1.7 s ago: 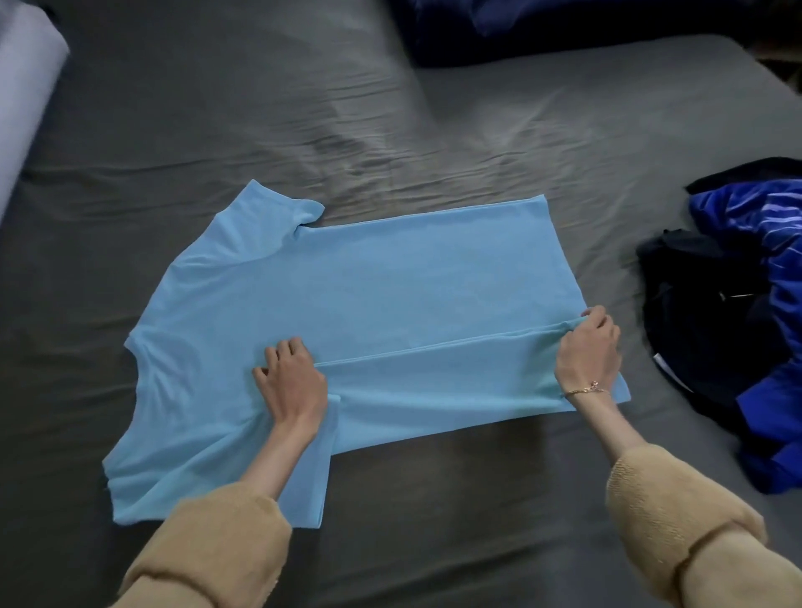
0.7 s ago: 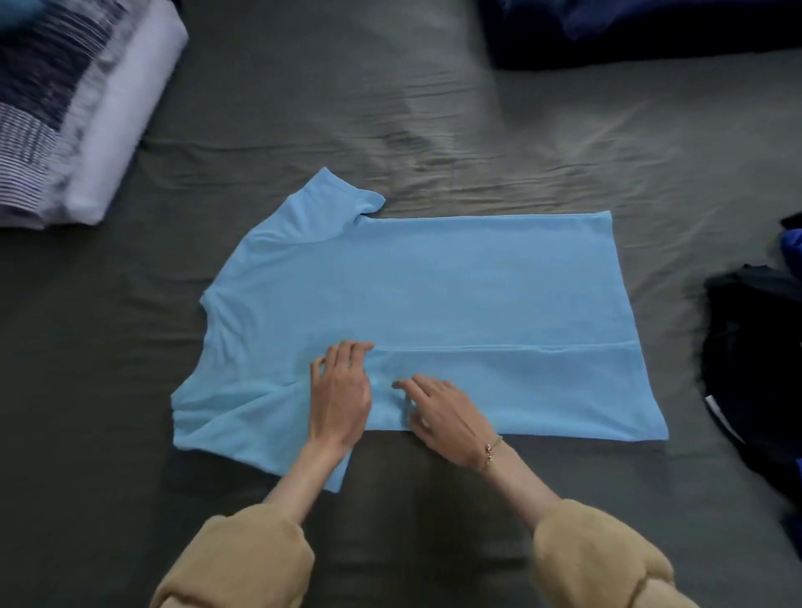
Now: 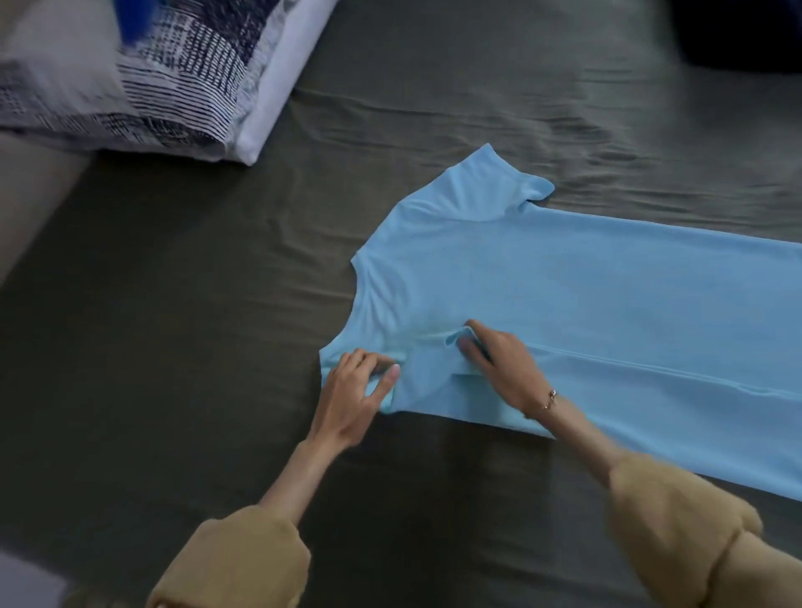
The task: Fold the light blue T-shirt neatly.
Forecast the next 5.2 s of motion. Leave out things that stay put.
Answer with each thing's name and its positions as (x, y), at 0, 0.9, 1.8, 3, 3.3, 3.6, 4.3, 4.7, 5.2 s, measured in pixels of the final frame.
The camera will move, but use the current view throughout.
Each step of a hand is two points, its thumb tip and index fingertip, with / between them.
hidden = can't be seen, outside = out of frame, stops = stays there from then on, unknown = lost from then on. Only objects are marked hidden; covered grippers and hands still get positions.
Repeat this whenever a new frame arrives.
light blue T-shirt: (564, 320) (537, 309) (554, 324) (570, 333) (574, 338) (572, 345) (571, 362) (573, 360) (560, 359)
left hand: (397, 367)/(393, 372) (402, 352)/(412, 346) (384, 322)/(378, 319) (534, 220)/(553, 192) (505, 255)/(515, 249) (482, 307)/(508, 300) (495, 365)/(510, 356) (506, 332)/(517, 323) (401, 313)/(412, 310)
right hand: (457, 335)/(464, 341) (411, 276)/(416, 272) (480, 337)/(479, 331) (775, 254)/(753, 237) (796, 313)/(782, 298) outside outside/(791, 407) (695, 359)/(677, 353) (522, 270)/(536, 272)

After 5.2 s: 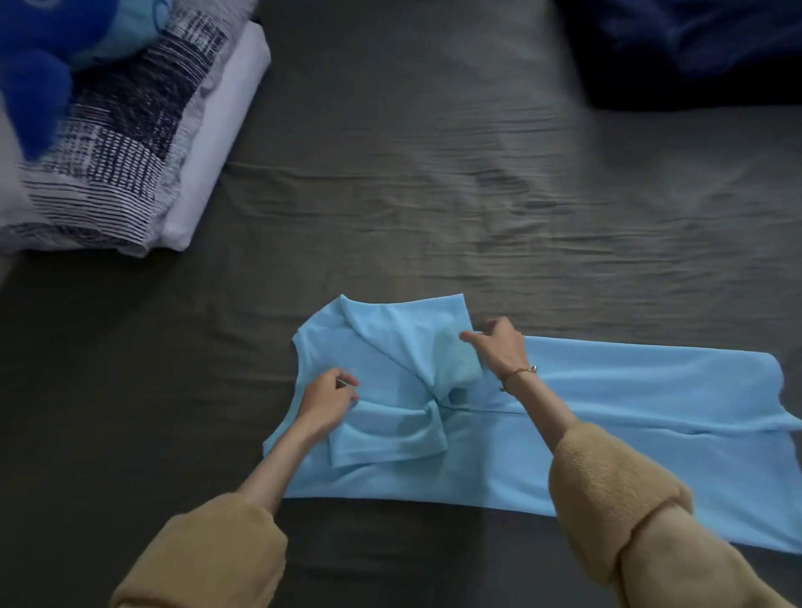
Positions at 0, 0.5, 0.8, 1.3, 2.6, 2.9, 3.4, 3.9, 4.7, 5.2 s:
light blue T-shirt: (508, 420) (487, 419) (489, 417) (492, 414) (490, 424) (494, 424) (511, 428) (508, 428) (505, 423) (432, 420)
left hand: (347, 391)/(357, 387) (316, 352)/(338, 375) (343, 342)/(343, 371) (320, 384)/(315, 390) (352, 390)/(343, 386) (388, 387)/(380, 369) (398, 395)/(401, 387) (554, 416)/(558, 396) (561, 401)/(568, 398) (400, 365)/(416, 370)
right hand: (461, 332)/(477, 330) (377, 366)/(366, 357) (360, 415)/(359, 421) (388, 429)/(384, 421) (417, 375)/(433, 343) (425, 382)/(457, 354) (458, 390)/(470, 385) (723, 422)/(750, 408) (698, 383)/(704, 359) (446, 379)/(445, 360)

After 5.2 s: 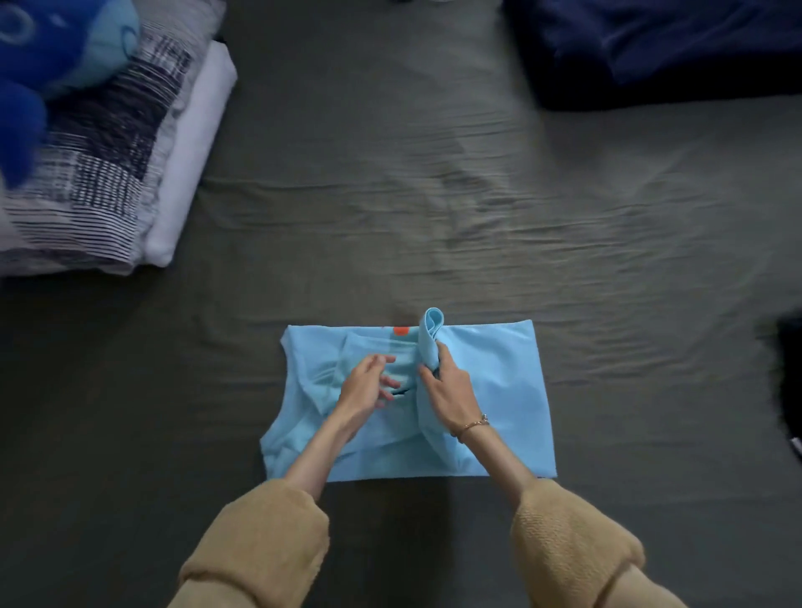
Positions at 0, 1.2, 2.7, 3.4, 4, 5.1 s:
light blue T-shirt: (414, 401) (373, 400) (311, 407) (317, 405) (269, 337) (332, 471)
left hand: (381, 355)/(396, 358) (303, 403)/(284, 339) (280, 369)/(304, 376) (298, 369)/(290, 364) (266, 327)/(265, 309) (322, 433)/(290, 427)
right hand: (423, 364)/(422, 347) (336, 436)/(316, 435) (288, 394)/(305, 370) (349, 365)/(362, 360) (325, 317)/(316, 294) (362, 424)/(384, 427)

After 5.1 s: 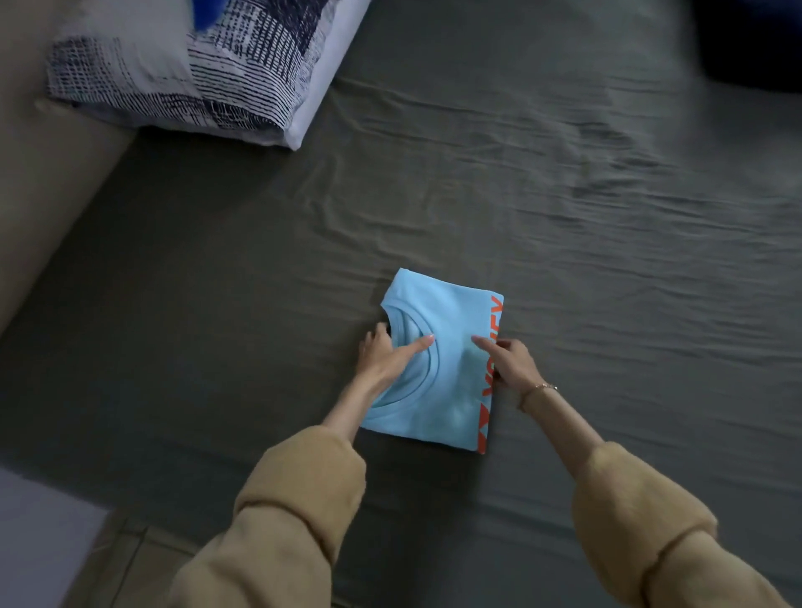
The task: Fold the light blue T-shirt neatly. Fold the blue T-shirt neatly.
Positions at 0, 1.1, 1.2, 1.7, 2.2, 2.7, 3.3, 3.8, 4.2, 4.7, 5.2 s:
light blue T-shirt: (439, 366) (228, 388) (235, 388) (248, 387) (234, 386) (206, 354) stops
left hand: (431, 333)/(389, 325) (158, 352)/(153, 346) (163, 356)/(163, 351) (164, 351)/(162, 359) (169, 326)/(140, 314) (399, 279)/(407, 279) outside outside outside outside (664, 301)/(650, 293)
right hand: (467, 336)/(478, 348) (196, 373)/(214, 364) (213, 371)/(227, 361) (245, 345)/(262, 349) (273, 326)/(276, 341) (469, 276)/(469, 284) outside outside outside outside (784, 364)/(777, 356)

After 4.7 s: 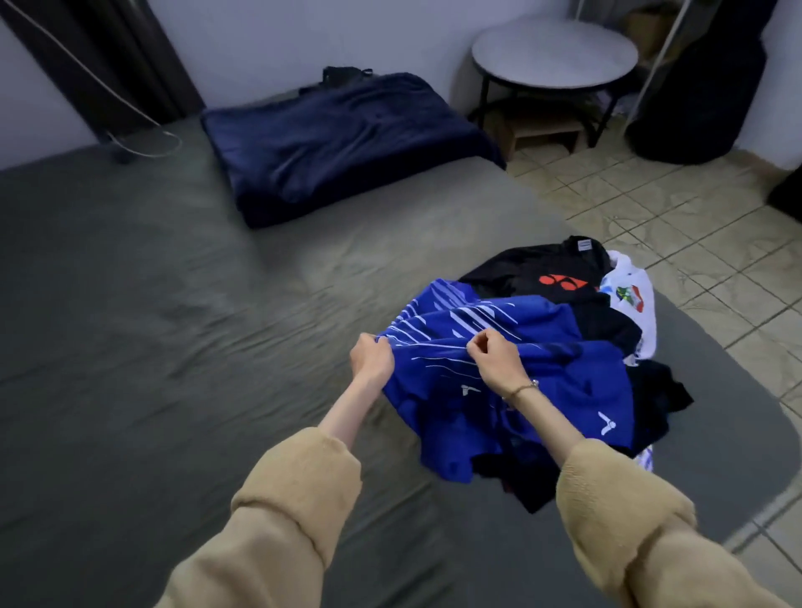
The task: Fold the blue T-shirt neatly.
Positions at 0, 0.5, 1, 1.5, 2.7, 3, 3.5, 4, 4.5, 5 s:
royal blue T-shirt with white stripes: (482, 370) (294, 450) (314, 450) (315, 445) (136, 514) (54, 605) outside outside (97, 567) (127, 461)
left hand: (375, 342)/(377, 348) (183, 475)/(193, 461) (272, 444)/(278, 422) (337, 466)/(337, 448) (22, 511)/(4, 496) outside outside outside outside (57, 514)/(38, 507)
right hand: (471, 343)/(472, 349) (272, 466)/(268, 461) (374, 431)/(396, 406) (373, 436)/(384, 427) (185, 483)/(181, 439) (122, 492)/(122, 503) (128, 454)/(127, 437) (156, 517)/(171, 522) (187, 435)/(213, 431) (208, 457)/(234, 431)

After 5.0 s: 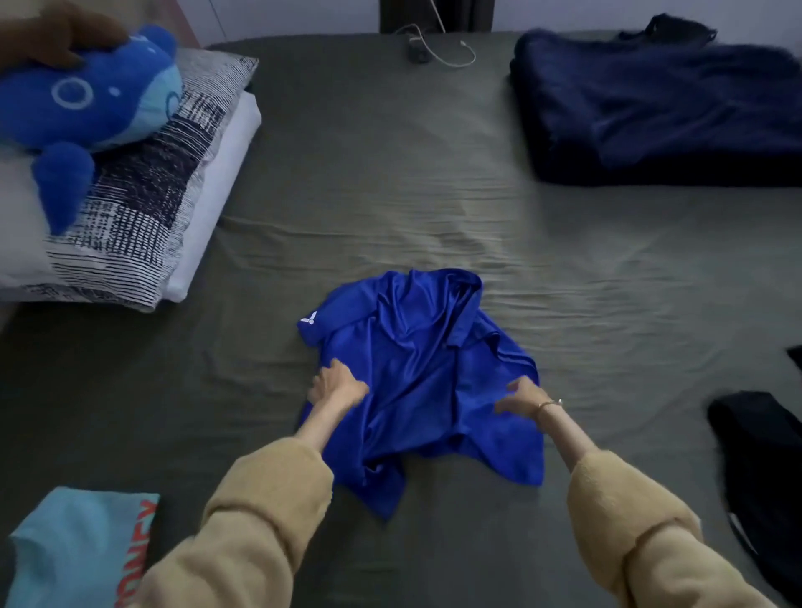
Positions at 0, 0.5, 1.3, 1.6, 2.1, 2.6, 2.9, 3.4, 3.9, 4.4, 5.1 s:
royal blue T-shirt with white stripes: (417, 370) (402, 367) (473, 332) (502, 351) (448, 427) (493, 227) (522, 222) (501, 412) (510, 471) (519, 481) (519, 480)
left hand: (361, 386)/(341, 369) (439, 452)/(419, 401) (360, 310)/(352, 286) (302, 310)/(322, 292) (322, 429)/(304, 401) (280, 75)/(297, 73) (321, 183)/(339, 178) (361, 496)/(368, 489) (379, 595)/(381, 576) (451, 593)/(452, 603) (347, 526)/(335, 506)
right hand: (493, 408)/(508, 391) (470, 405)/(465, 397) (644, 240)/(639, 240) (750, 268)/(748, 270) (632, 381)/(624, 384) (772, 107)/(755, 130) (750, 213)/(731, 218) (653, 519)/(645, 502) outside outside (404, 536)/(398, 534)

